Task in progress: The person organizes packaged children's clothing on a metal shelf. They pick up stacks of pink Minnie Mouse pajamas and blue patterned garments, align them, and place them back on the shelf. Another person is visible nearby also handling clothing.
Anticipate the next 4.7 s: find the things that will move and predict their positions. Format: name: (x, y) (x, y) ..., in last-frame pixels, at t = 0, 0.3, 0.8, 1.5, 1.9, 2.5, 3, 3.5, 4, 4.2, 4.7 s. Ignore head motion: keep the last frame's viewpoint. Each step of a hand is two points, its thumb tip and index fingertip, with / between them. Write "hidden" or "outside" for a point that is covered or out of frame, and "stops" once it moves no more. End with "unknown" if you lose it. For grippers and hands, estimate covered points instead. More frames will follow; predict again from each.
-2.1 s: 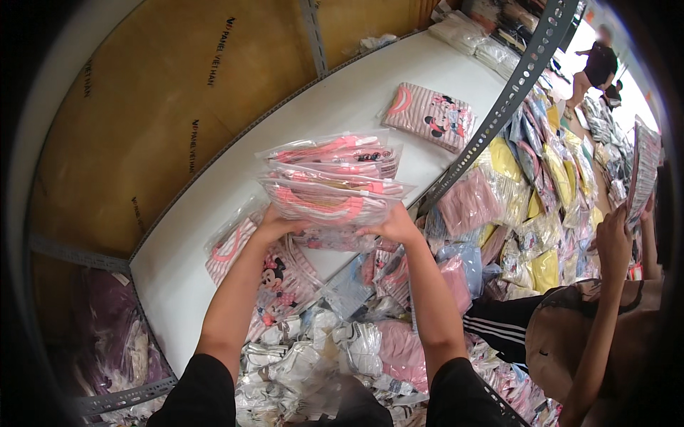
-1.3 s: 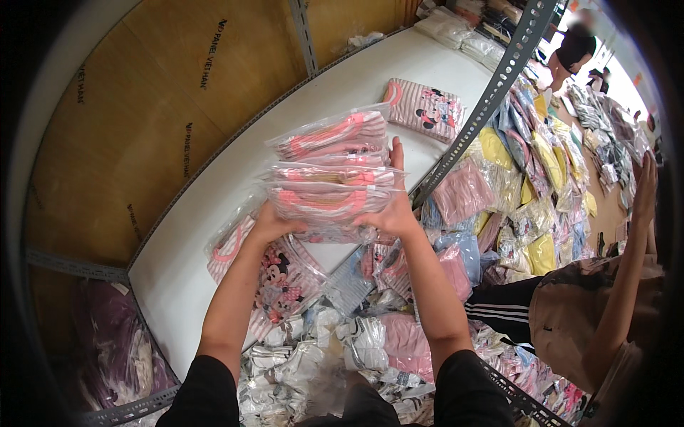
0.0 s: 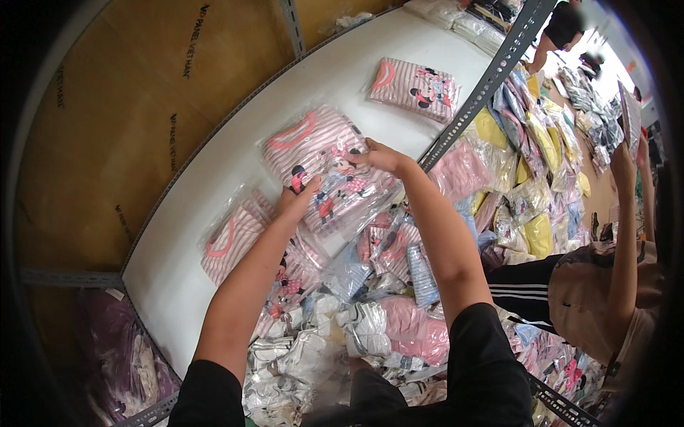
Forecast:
white tying string: hidden hidden hidden hidden hidden hidden hidden hidden (326, 402) (314, 399) (166, 349)
left hand: (318, 180)/(300, 182) (328, 181)/(301, 174) (330, 190)/(301, 183) (331, 193)/(295, 191) (310, 171)/(302, 170) (313, 175)/(281, 179) (308, 165)/(297, 148) (295, 232)/(291, 234) (304, 411)/(300, 407) (280, 410)/(277, 409) (113, 340)/(115, 336)
right hand: (346, 159)/(364, 140) (356, 160)/(365, 142) (306, 176)/(309, 137) (333, 146)/(347, 113) (333, 152)/(356, 129) (315, 169)/(317, 143) (317, 170)/(317, 146) (316, 164)/(318, 143) (335, 419)/(338, 419) (356, 395)/(359, 395) (271, 258)/(281, 221)

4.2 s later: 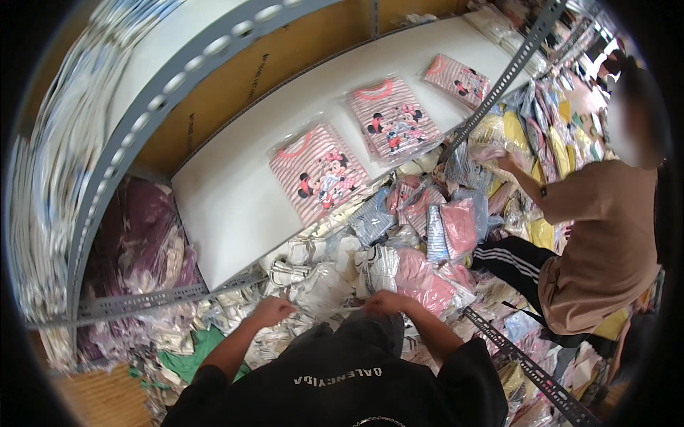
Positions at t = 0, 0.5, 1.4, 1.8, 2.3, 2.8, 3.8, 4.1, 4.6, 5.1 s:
stack of pink striped Minnie pajama packs: (318, 171) (320, 169) (290, 194) (296, 196) (298, 193) (300, 192) (308, 185) (302, 181) (297, 187) (294, 191)
white tying string: (326, 310) (206, 236) (219, 239) stops
left hand: (294, 312)/(290, 312) (160, 214)/(163, 211) (277, 205)/(250, 192) (285, 202)/(277, 179) (283, 201)/(280, 179) (293, 204)/(286, 181) (262, 177)/(278, 172) (275, 182)/(266, 170) (288, 184)/(281, 162) (290, 184)/(285, 164)
right hand: (366, 309)/(367, 314) (335, 167)/(350, 143) (285, 192)/(289, 164) (286, 193)/(287, 173) (286, 191)/(289, 173) (296, 198)/(294, 176) (322, 187)/(321, 178) (319, 185)/(325, 174) (290, 180)/(287, 159) (294, 177)/(294, 159)

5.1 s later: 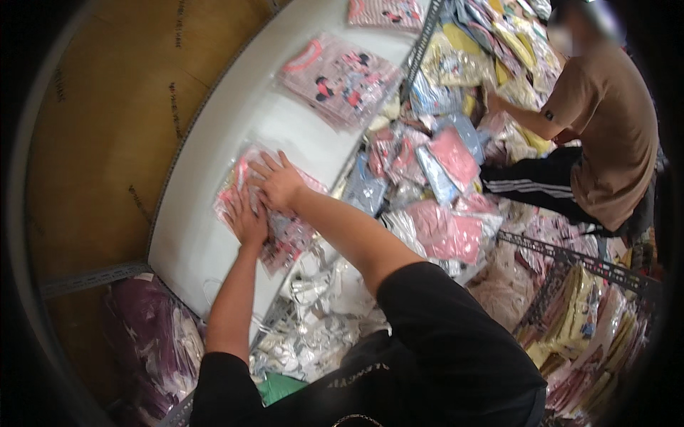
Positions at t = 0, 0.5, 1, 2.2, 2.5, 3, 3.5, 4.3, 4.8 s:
stack of pink striped Minnie pajama packs: (340, 80) (340, 80) (340, 80) (340, 80) (340, 80) (340, 80) (336, 76) (366, 64) (342, 75)
stack of pink striped Minnie pajama packs: (269, 206) (268, 201) (264, 198) (254, 218) (261, 219) (255, 215) (257, 213) (271, 201) (260, 218)
left hand: (260, 203)/(245, 184) (263, 218)/(238, 210) (231, 207)/(232, 212) (242, 225)/(222, 208) (252, 222)/(234, 206) (265, 235)/(242, 219) (271, 237)/(247, 221) (274, 233)/(247, 216) (251, 232)/(242, 236)
right hand: (260, 193)/(250, 174) (292, 220)/(298, 186) (272, 195)/(289, 159) (240, 217)/(228, 201) (250, 216)/(241, 198) (260, 224)/(253, 200) (358, 90)/(379, 92) (368, 92)/(374, 101) (354, 90)/(359, 92)

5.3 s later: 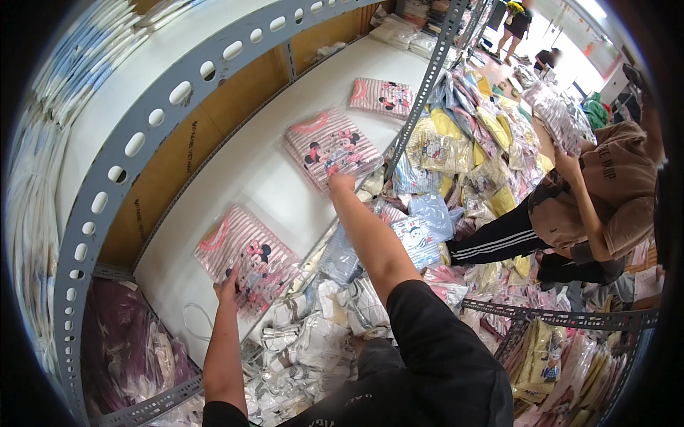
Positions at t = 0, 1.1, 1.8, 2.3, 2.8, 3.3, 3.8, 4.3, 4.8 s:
stack of pink striped Minnie pajama packs: (247, 259) (247, 254) (253, 254) (254, 252) (250, 254) (256, 254) (262, 250) (263, 247) (263, 253)
left hand: (238, 266)/(228, 266) (261, 270)/(243, 247) (257, 276)/(236, 226) (256, 273)/(238, 225) (263, 269)/(244, 245) (290, 371)/(282, 362) (276, 364)/(270, 360) (265, 270)/(257, 266) (259, 315)/(248, 307)
right hand: (335, 169)/(346, 175) (257, 260)/(250, 238) (259, 259)/(254, 239) (260, 259)/(253, 239) (264, 256)/(256, 239) (310, 285)/(306, 265) (277, 230)/(294, 220) (285, 245)/(295, 232) (355, 309)/(360, 289)

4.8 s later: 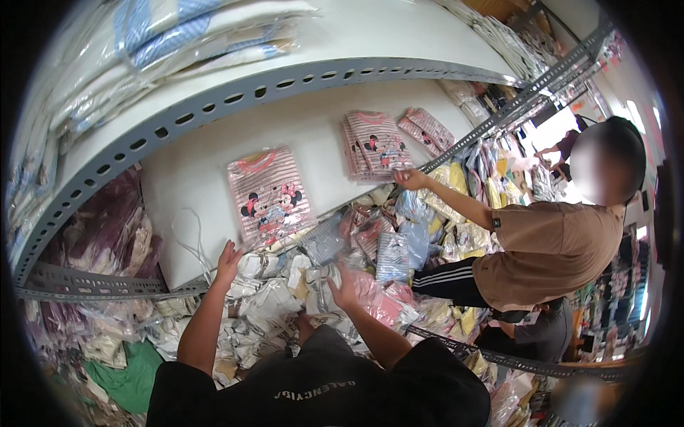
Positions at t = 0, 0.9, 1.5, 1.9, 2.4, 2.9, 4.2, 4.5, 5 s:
stack of pink striped Minnie pajama packs: (270, 197) (258, 200) (255, 199) (277, 192) stops
left hand: (241, 250)/(230, 240) (242, 214)/(235, 212) (235, 203)/(223, 195) (353, 145)/(344, 151) (359, 140)/(347, 127) (366, 149)/(367, 134) (352, 201)/(352, 180) (299, 315)/(297, 302) (208, 358)/(209, 358)
right hand: (330, 279)/(339, 264) (372, 156)/(369, 178) (357, 162)/(366, 183) (402, 149)/(411, 155) (385, 143)/(396, 138) (371, 143)/(375, 134) (367, 142)/(371, 131) (357, 169)/(362, 159) (340, 348)/(340, 350)

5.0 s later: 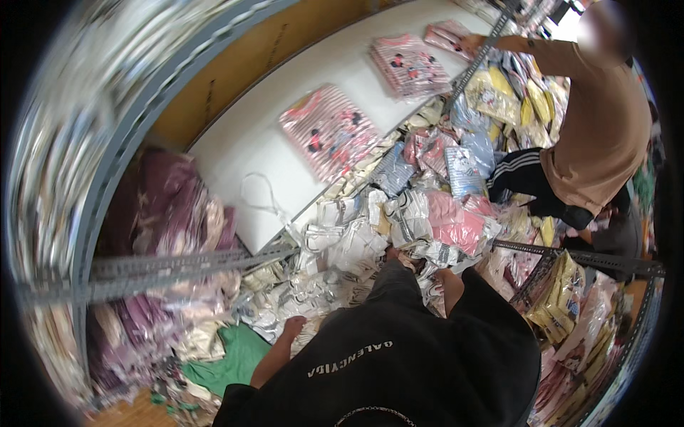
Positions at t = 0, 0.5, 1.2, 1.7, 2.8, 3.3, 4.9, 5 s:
left hand: (305, 319)/(306, 320) (293, 334)/(296, 332) (296, 327)/(297, 326) (303, 303)/(304, 303) (313, 287)/(314, 287) (298, 314)/(301, 315) (299, 141)/(284, 133) (300, 142)/(282, 136)
right hand: (433, 273)/(433, 276) (371, 255)/(372, 249) (415, 268)/(417, 264) (418, 274)/(424, 274) (402, 259)/(406, 260) (411, 269)/(415, 267) (321, 124)/(319, 104) (313, 134)/(310, 111)

